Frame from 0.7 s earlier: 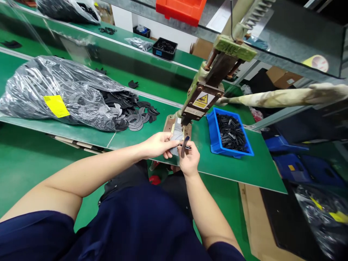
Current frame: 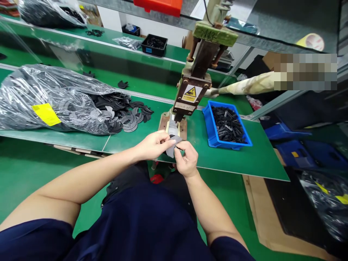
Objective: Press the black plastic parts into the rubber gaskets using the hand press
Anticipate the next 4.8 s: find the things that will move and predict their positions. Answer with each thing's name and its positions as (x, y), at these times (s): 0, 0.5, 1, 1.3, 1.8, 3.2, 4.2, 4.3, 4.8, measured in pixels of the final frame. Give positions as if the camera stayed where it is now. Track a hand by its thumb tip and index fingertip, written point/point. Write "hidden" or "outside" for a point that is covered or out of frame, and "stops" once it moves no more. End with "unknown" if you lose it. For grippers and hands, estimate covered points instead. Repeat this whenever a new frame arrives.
tape-wrapped press lever: (266, 83) (266, 83) (266, 83) (266, 83) (266, 83) (266, 83) (272, 79) (270, 85) (216, 119)
curved gasket pair with plastic part: (173, 146) (160, 124) (149, 78) stops
small black plastic part: hidden hidden hidden hidden hidden (177, 149) (172, 122) stops
left hand: (175, 141)/(164, 147) (164, 124)/(159, 128) (159, 94)/(157, 94) (152, 112)/(151, 110) (155, 135)/(155, 131) (174, 154)/(175, 147) (171, 123)/(171, 123) (171, 124)/(172, 125) (172, 126)/(173, 127)
right hand: (175, 150)/(174, 148) (183, 150)/(182, 142) (201, 157)/(199, 153) (224, 143)/(221, 140) (222, 122)/(226, 119) (179, 154)/(183, 142) (323, 68)/(269, 63) (298, 75)/(260, 80) (209, 144)/(210, 151)

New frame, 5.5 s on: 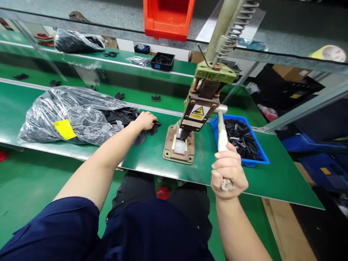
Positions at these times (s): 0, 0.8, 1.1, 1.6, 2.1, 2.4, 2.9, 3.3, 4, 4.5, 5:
curved black rubber gasket: hidden hidden hidden hidden hidden hidden hidden (155, 129) (173, 136) stops
left hand: (153, 125)/(158, 122) (181, 137)/(174, 137) (182, 139)/(178, 138) (183, 137)/(179, 137) (182, 139)/(181, 137) (182, 133)/(178, 136) (151, 127)/(154, 121) (156, 127)/(156, 126) (178, 136)/(172, 136) (179, 137)/(171, 135) (178, 138)/(173, 138)
right hand: (214, 171)/(212, 174) (214, 173)/(214, 175) (214, 172)/(214, 175) (213, 172)/(214, 174) (213, 171)/(214, 174) (214, 172)/(214, 174) (213, 170)/(213, 174) (213, 170)/(212, 173) (213, 170)/(214, 173) (213, 170)/(214, 173) (220, 168)/(220, 168)

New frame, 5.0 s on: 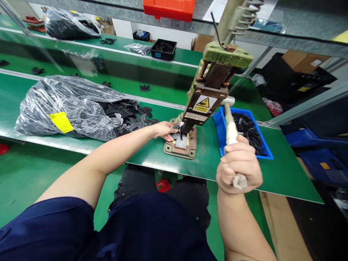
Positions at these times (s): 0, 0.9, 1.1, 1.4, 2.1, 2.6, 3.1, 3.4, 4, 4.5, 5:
tape-wrapped press lever: (232, 135) (307, 99) stops
curved black rubber gasket: (182, 133) (184, 156) (181, 155) (177, 157) (165, 134) (166, 95) stops
curved black rubber gasket: (175, 130) (168, 159) (169, 158) (174, 161) (164, 133) (166, 95) stops
small black plastic part: hidden hidden hidden hidden hidden hidden hidden hidden (221, 146) (185, 164) (175, 139)
left hand: (179, 132)/(175, 132) (184, 154)/(173, 153) (182, 152)/(172, 151) (178, 149)/(170, 148) (169, 129)/(161, 133) (171, 100)/(169, 102) (162, 146)/(162, 143) (164, 147)/(163, 146) (168, 150)/(167, 149) (178, 170)/(181, 164) (176, 140)/(174, 137)
right hand: (227, 165)/(226, 165) (178, 157)/(180, 155) (180, 158)/(180, 154) (181, 160)/(180, 156) (192, 161)/(191, 155) (221, 163)/(218, 160) (239, 140)/(241, 132) (237, 135)/(234, 130) (228, 151)/(224, 145) (189, 169)/(185, 162) (237, 149)/(245, 131)

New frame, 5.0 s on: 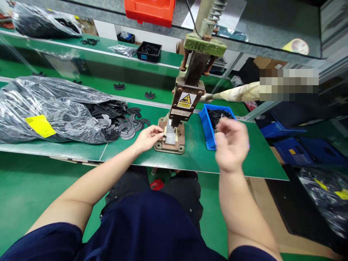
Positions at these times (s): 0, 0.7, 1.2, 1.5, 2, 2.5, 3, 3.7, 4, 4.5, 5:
tape-wrapped press lever: (258, 91) (220, 123) (210, 128) stops
small black plastic part: (164, 135) (171, 129) hidden hidden hidden hidden hidden hidden hidden hidden hidden
curved black rubber gasket: hidden hidden hidden hidden (151, 118) (156, 125) (161, 125) (167, 128) (168, 130) (171, 130) (171, 130)
left hand: (166, 135)/(163, 133) (169, 130)/(170, 132) (150, 121)/(152, 118) (145, 124)/(147, 119) (149, 119)/(150, 118) (157, 127)/(155, 129) (165, 125)/(157, 127) (172, 129)/(168, 130) (173, 129)/(169, 130) (157, 127)/(157, 126) (139, 126)/(143, 122)
right hand: (215, 136)/(221, 120) (219, 144)/(219, 153) (199, 152)/(202, 153) (200, 152)/(200, 154) (201, 151)/(199, 151) (201, 152)/(200, 154) (201, 153)/(203, 156) stops

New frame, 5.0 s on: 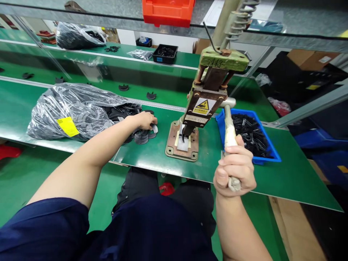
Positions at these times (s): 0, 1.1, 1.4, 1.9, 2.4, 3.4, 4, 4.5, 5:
tape-wrapped press lever: (231, 138) (230, 139) (230, 139) (251, 137) (310, 100) stops
small black plastic part: hidden hidden hidden hidden (184, 151) (184, 160) hidden hidden hidden
curved black rubber gasket: (183, 136) (183, 136) (183, 136) (183, 136) (182, 147) (180, 163) (165, 129) (167, 97) (167, 97)
curved black rubber gasket: (154, 128) (176, 134) (176, 133) (176, 133) (167, 147) (175, 171) (164, 128) (167, 97) (167, 97)
left hand: (151, 130)/(155, 126) (181, 134)/(175, 133) (181, 134)/(174, 133) (182, 134)/(175, 134) (179, 144)/(170, 144) (182, 159)/(172, 161) (169, 125)/(164, 130) (173, 102)/(171, 105) (157, 150)/(156, 145)
right hand: (218, 168)/(220, 171) (218, 168)/(221, 171) (219, 167)/(221, 171) (251, 156)/(259, 141) (194, 154)/(199, 146) (183, 168)/(182, 163) (202, 163)/(199, 154) (228, 168)/(222, 161) (250, 143)/(251, 139)

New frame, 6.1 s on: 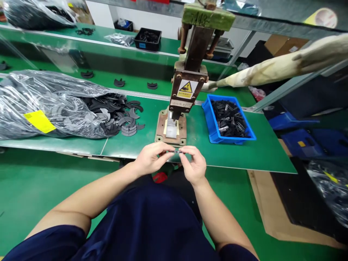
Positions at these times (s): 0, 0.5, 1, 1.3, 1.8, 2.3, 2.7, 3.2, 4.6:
tape-wrapped press lever: (277, 68) (277, 68) (278, 68) (283, 62) (229, 110) (211, 118) (212, 117) stops
small black plastic part: (176, 151) (175, 154) (166, 121) (171, 123) (173, 123) hidden hidden hidden hidden
curved black rubber gasket: hidden hidden hidden hidden hidden hidden hidden (150, 108) (168, 121)
left hand: (172, 154)/(174, 151) (173, 156)/(171, 157) (167, 122)/(166, 121) (169, 124)/(171, 125) (170, 123)/(171, 125) (153, 110)/(154, 109) (139, 106)/(136, 101) (152, 110)/(151, 106) (175, 121)/(172, 119)
right hand: (181, 156)/(181, 150) (178, 158)/(175, 154) (326, 93)/(285, 76) (320, 44)/(290, 36) (226, 127)/(226, 138) (203, 149)/(205, 153) stops

